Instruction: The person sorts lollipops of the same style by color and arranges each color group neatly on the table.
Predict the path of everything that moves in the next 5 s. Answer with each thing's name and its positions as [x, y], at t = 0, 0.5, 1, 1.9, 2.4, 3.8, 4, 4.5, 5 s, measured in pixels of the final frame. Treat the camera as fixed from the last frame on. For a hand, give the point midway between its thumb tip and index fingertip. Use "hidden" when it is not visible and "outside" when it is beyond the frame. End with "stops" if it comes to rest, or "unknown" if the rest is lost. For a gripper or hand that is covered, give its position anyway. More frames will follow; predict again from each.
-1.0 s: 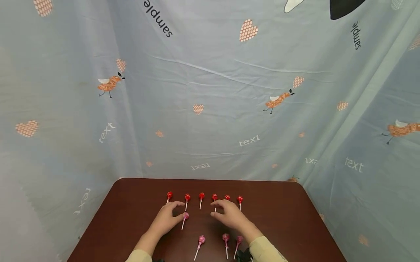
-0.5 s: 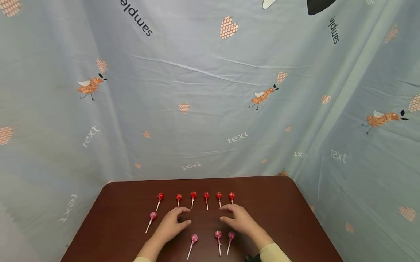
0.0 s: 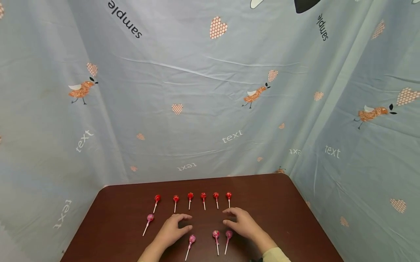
pink lollipop: [190, 245] [190, 245] [190, 244] [191, 238] [189, 221] stops
pink lollipop: [217, 240] [217, 240] [217, 240] [216, 241] [216, 240] [212, 231] [210, 227] [207, 219] [206, 217]
left hand: [184, 221] [186, 231] [186, 236] [186, 229] [183, 213] stops
right hand: [214, 215] [211, 217] [207, 225] [204, 233] [204, 233] [201, 223] [199, 219] [196, 211] [195, 211]

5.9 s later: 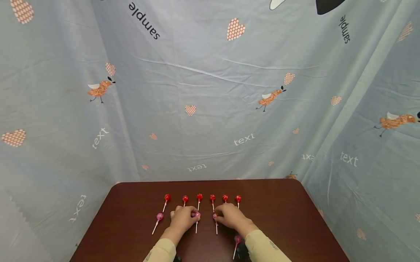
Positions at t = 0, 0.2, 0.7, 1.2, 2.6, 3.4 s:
pink lollipop: [237, 244] [237, 244] [237, 244] [237, 244] [236, 234] [232, 223]
right hand: [206, 214] [208, 213] [216, 215] [226, 222] [225, 225] [222, 216]

